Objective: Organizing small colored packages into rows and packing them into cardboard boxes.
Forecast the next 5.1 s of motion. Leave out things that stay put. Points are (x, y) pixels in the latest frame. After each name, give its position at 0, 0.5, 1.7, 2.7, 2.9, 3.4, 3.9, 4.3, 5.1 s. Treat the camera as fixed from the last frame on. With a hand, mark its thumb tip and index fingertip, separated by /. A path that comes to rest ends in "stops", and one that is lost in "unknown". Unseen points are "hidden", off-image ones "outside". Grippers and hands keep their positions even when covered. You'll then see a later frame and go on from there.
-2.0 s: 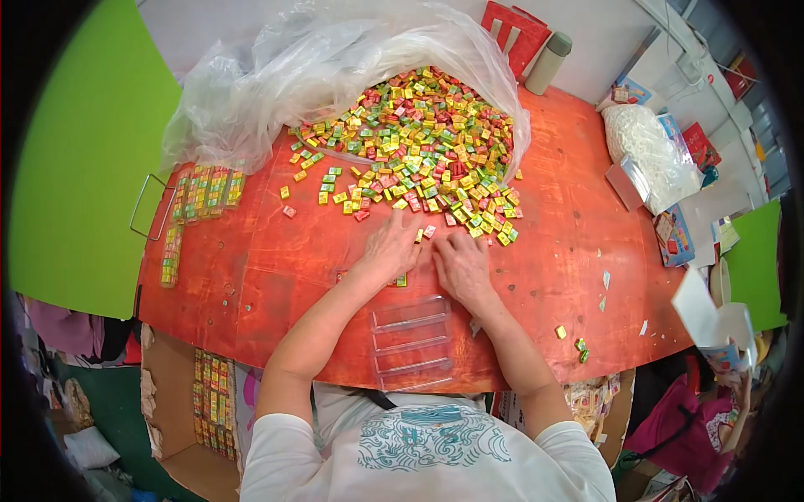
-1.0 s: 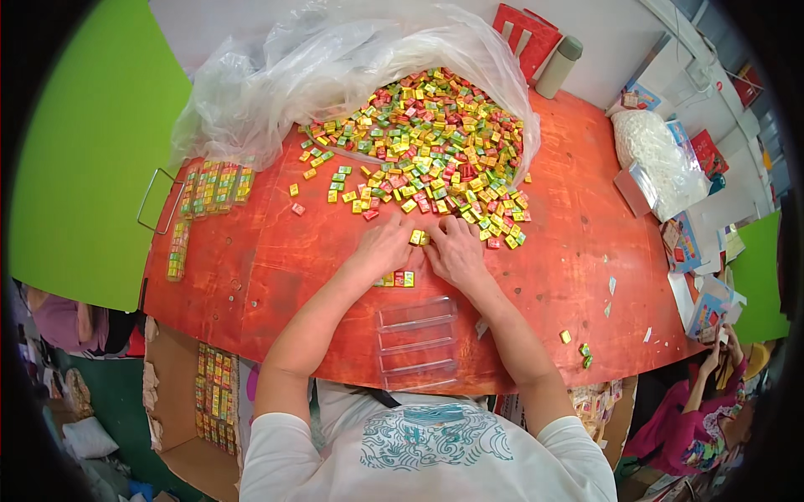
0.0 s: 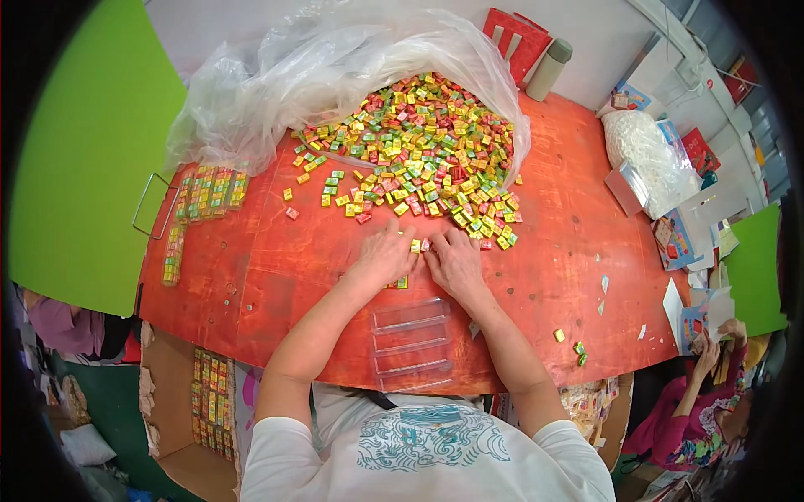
row of small colored packets: (420, 246) (423, 247) (429, 246) (421, 245) (418, 244) (419, 244) (420, 245) (413, 307) (411, 310)
left hand: (410, 254)/(406, 235) (414, 253)/(407, 234) (403, 254)/(404, 230) (398, 248)/(406, 228) (382, 249)/(388, 231) (389, 251)/(390, 225) (403, 251)/(412, 235) (397, 321)/(405, 297) (414, 350)/(412, 305)
right hand: (429, 254)/(432, 240) (470, 220)/(475, 215) (456, 253)/(459, 244) (436, 253)/(440, 239) (437, 255)/(438, 239) (443, 254)/(445, 236) (432, 250)/(433, 239) (429, 311)/(427, 294) (438, 313)/(428, 300)

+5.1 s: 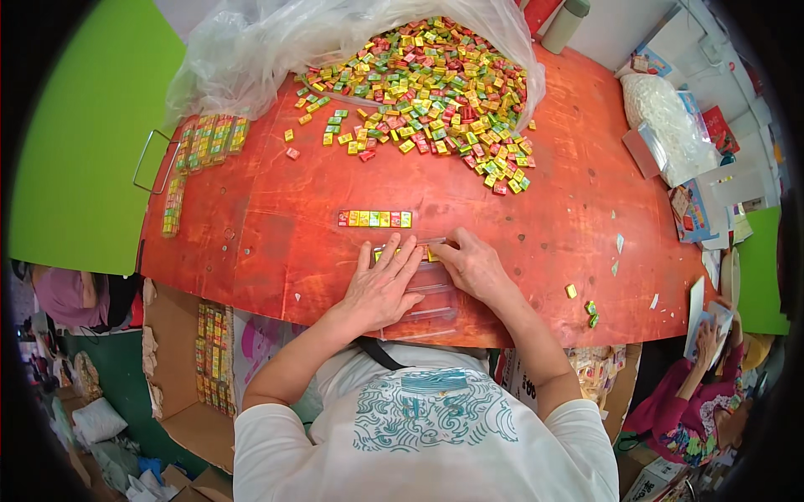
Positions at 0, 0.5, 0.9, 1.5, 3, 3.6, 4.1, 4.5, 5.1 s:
clear plastic packet tray: (413, 254) (419, 253) (409, 257) (392, 247) (375, 246) (370, 250) (178, 167) (188, 147) (185, 150)
row of small colored packets: (416, 254) (421, 255) (408, 258) (393, 248) (378, 245) (374, 249) (288, 205) (233, 176) (186, 150)
left hand: (418, 297)/(417, 248) (407, 284)/(408, 242) (365, 269)/(365, 235) (372, 262)/(385, 235) (358, 268)/(363, 232) (357, 267)/(363, 231) (202, 176)/(193, 160) (203, 148)/(195, 146) (209, 166)/(199, 154)
right hand: (444, 258)/(434, 244) (449, 252)/(437, 237) (447, 253)/(441, 239) (422, 243)/(424, 236) (410, 272)/(408, 262) (415, 282)/(417, 273) (413, 275)/(413, 266) stops

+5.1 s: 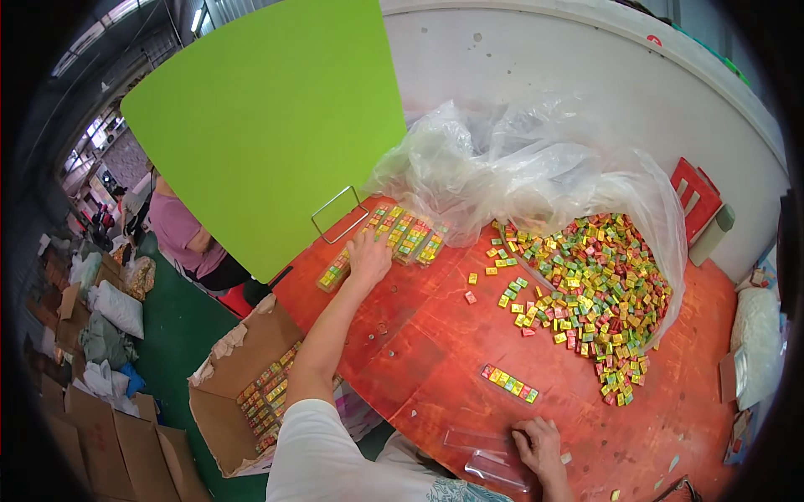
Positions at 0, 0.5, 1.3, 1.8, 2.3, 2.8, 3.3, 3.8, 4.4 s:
clear plastic tray of colored packets: (510, 384) (518, 379) (417, 245) (434, 230) (437, 231) (436, 228) (434, 233) stops
large translucent plastic bag: (518, 173) (518, 173) (518, 173) (518, 173) (518, 173) (518, 173) (511, 170) (505, 163) (514, 168)
left hand: (388, 249)/(384, 233) (493, 384)/(519, 364) (422, 268)/(422, 253) (435, 237)/(430, 228) (446, 242)/(436, 226) (438, 246)/(436, 222) (454, 216)/(444, 196) (474, 194)/(466, 176) (472, 205)/(451, 187)

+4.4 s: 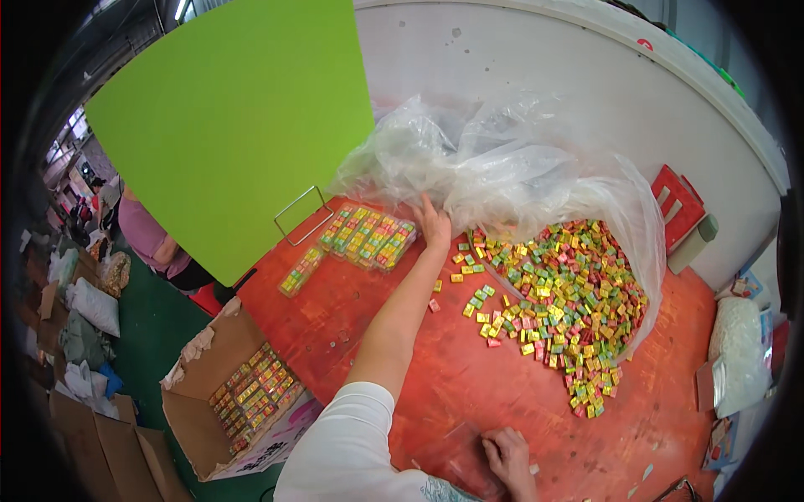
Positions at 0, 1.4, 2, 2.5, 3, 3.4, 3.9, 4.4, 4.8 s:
empty clear plastic tray: (442, 440) (442, 440) (469, 398) (462, 389) (481, 400) (483, 403) (484, 412) (474, 445) (473, 449)
large translucent plastic bag: (487, 173) (483, 194) stops
left hand: (442, 210)/(421, 191) (476, 388)/(495, 365) (438, 413)/(450, 401) (436, 400)/(430, 362) (470, 414)/(480, 387) (471, 419)/(482, 393) (470, 429)/(483, 405) (471, 454)/(483, 426) (471, 455)/(483, 429)
right hand: (485, 442)/(485, 437) (488, 431)/(488, 420) (486, 419)/(489, 407) (479, 408)/(482, 403) (474, 418)/(470, 416) (480, 417)/(474, 414) (480, 426)/(475, 423) (482, 448)/(479, 443) (481, 452)/(480, 447)

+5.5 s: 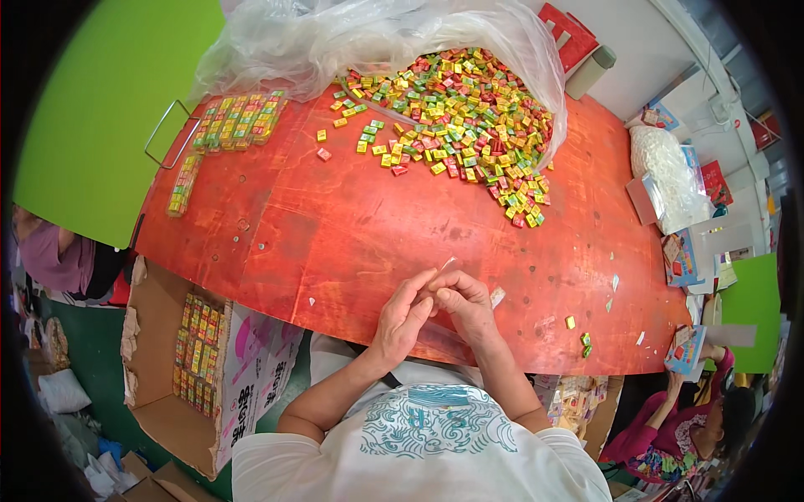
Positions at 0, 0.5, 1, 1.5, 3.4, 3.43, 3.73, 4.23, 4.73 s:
empty clear plastic tray: (437, 276) (441, 293) (444, 308) (435, 274) (398, 226) (398, 226) (398, 226) (398, 226) hidden
left hand: (427, 300)/(430, 272) (427, 315)/(431, 282) (420, 325)/(429, 297) (411, 298)/(421, 273) (358, 194)/(361, 173) (358, 200)/(359, 178) (333, 206)/(338, 176) (340, 210)/(348, 198) (350, 221)/(349, 196)
right hand: (440, 291)/(431, 286) (465, 287)/(444, 291) (476, 293)/(457, 307) (451, 273)/(447, 260) (398, 203)/(394, 178) (398, 206)/(392, 181) (378, 234)/(380, 212) (363, 214)/(372, 207) (386, 215)/(387, 203)

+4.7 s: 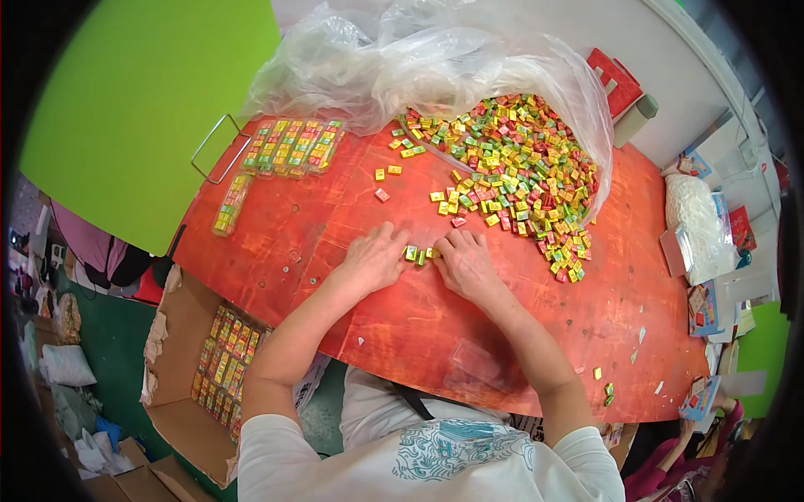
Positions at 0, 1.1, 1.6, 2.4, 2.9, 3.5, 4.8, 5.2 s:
small pink packet: (382, 195) (383, 237) (386, 245) (391, 256) (391, 257) (396, 255) hidden hidden
small green packet: (421, 257) (412, 253) (383, 240) (427, 255) (427, 255) (417, 250) hidden hidden
left hand: (401, 262)/(402, 237) (379, 245)/(380, 233) (366, 260)/(364, 225) (388, 276)/(385, 243) (375, 274)/(371, 252) (388, 269)/(382, 248) (403, 264)/(402, 246) (404, 265)/(401, 245)
right hand: (436, 259)/(439, 248) (418, 263)/(420, 245) (390, 247)/(393, 231) (436, 256)/(437, 236) (447, 246)/(454, 241) (426, 260)/(436, 249) (439, 245)/(439, 234) (434, 229)/(442, 221)

